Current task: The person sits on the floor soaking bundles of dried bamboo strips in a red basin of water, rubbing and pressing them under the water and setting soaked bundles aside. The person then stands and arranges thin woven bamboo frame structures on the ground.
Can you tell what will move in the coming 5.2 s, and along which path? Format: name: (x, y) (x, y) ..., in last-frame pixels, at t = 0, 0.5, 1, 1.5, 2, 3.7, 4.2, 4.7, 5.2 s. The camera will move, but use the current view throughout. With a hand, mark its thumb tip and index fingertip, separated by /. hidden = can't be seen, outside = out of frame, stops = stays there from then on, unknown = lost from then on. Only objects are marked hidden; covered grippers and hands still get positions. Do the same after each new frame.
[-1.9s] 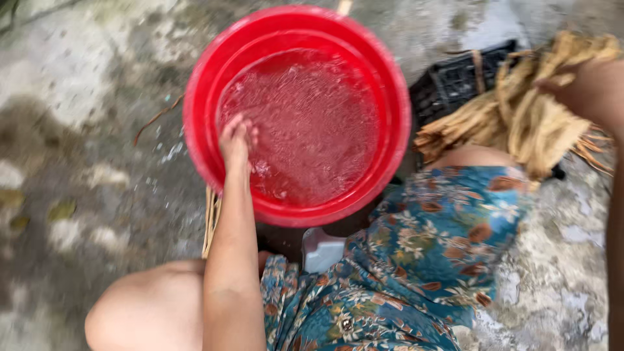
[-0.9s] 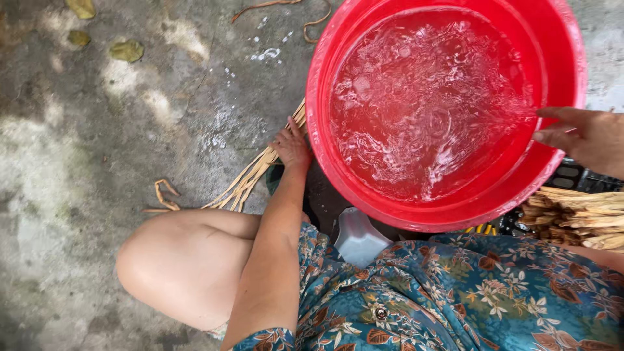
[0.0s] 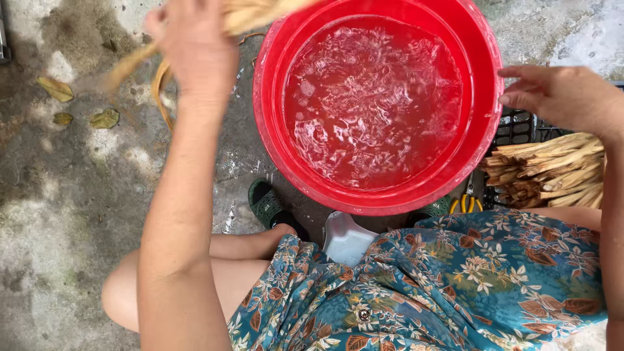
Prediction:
small bundle of dried strips: (229, 18) (353, 92) (341, 96) (340, 98) (331, 88) (333, 85) (345, 88) (340, 93) (349, 102)
left hand: (216, 24)/(223, 2) (340, 118)/(340, 102) (354, 126)/(349, 131) (318, 117)/(319, 117) (322, 102)/(301, 96) (337, 120)/(337, 120) (360, 119)/(356, 116) (347, 132)/(344, 132) (362, 161)/(359, 158)
right hand: (503, 101)/(503, 75) (458, 102)/(465, 91) (363, 139)/(363, 137) (394, 133)/(399, 128) (350, 160)/(359, 148) (414, 66)/(415, 60) (469, 26)/(470, 28) (434, 49)/(438, 46) (384, 135)/(379, 146)

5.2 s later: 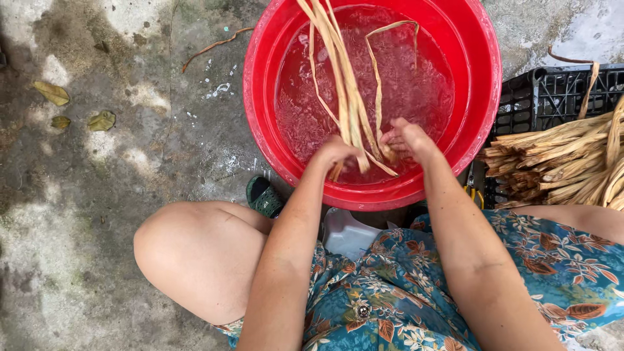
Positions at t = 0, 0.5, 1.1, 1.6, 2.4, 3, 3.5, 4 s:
small bundle of dried strips: (347, 93) (357, 73) (338, 53) (330, 60) (359, 76) (357, 76) (345, 80) (350, 83)
left hand: (362, 153)/(359, 150) (364, 129)/(358, 135) (345, 106)/(359, 113) (333, 101)/(352, 107) (395, 163)/(393, 158) (360, 99)/(382, 99) (353, 100)/(374, 103) (367, 114)/(366, 115)
right hand: (384, 126)/(380, 138) (374, 124)/(370, 133) (349, 122)/(345, 122) (344, 126)/(340, 118) (367, 118)/(367, 119) (372, 102)/(374, 104) (367, 110)/(367, 102) (372, 105)/(370, 103)

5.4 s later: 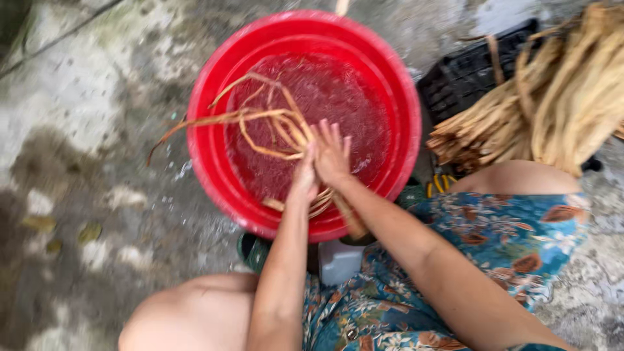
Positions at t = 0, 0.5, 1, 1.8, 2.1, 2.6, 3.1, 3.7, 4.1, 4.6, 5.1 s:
small bundle of dried strips: (297, 141) (325, 157) (281, 150) (266, 163) (294, 173) (307, 193) (278, 140) (294, 137) (289, 140) (294, 145) (294, 148)
left hand: (305, 143)/(317, 142) (352, 190)/(348, 182) (290, 144)/(309, 137) (268, 153)/(283, 132) (311, 146)/(315, 146) (363, 174)/(364, 181) (196, 79)/(223, 80) (324, 176)/(330, 178) (338, 166)/(331, 172) (335, 196)/(332, 196) (326, 171)/(326, 172)
right hand: (308, 141)/(313, 125) (323, 156)/(330, 153) (287, 151)/(299, 127) (274, 164)/(280, 141) (308, 135)/(315, 128) (339, 134)/(334, 140) (357, 50)/(347, 48) (324, 150)/(323, 149) (319, 154)/(317, 152) (326, 157)/(329, 156) (332, 161)/(338, 158)

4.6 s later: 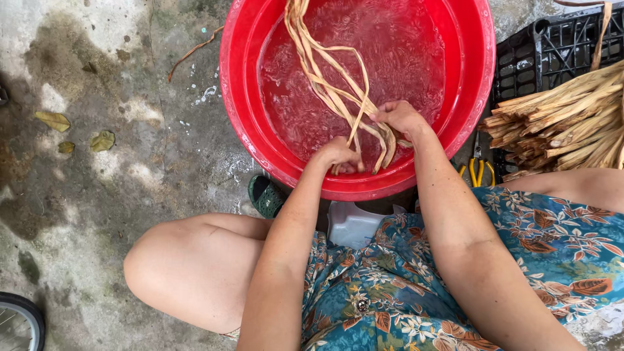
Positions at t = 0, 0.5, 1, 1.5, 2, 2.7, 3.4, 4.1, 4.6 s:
small bundle of dried strips: (333, 93) (332, 96) (328, 91) (345, 65) (330, 72) outside outside hidden hidden
left hand: (362, 158)/(359, 157) (361, 129)/(360, 131) (353, 118)/(356, 121) (345, 114)/(339, 118) (366, 122)/(358, 119) (338, 27)/(345, 35) outside (346, 88)/(333, 25) (293, 128)/(290, 94)
right hand: (367, 114)/(369, 113) (372, 119)/(378, 118) (356, 125)/(361, 127) (394, 93)/(390, 97) (356, 160)/(356, 160) outside (619, 146)/outside (472, 39)/outside (406, 106)/(398, 46)

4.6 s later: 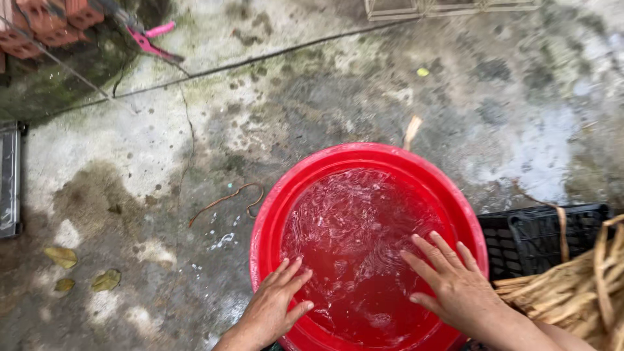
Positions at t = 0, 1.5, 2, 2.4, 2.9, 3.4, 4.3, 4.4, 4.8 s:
left hand: (312, 306)/(310, 270) outside/(479, 218) outside/(520, 246) outside/(528, 277) unknown
right hand: (414, 295)/(402, 245) outside outside unknown

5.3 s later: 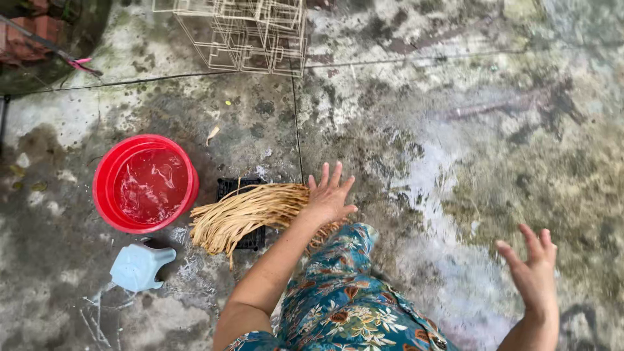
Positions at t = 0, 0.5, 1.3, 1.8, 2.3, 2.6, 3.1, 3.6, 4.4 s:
left hand: (357, 210)/(354, 178) (385, 143)/(381, 120) outside outside outside outside outside outside outside
right hand: (498, 244)/(520, 226) (484, 137)/(494, 120) (430, 2)/outside outside outside outside outside outside outside

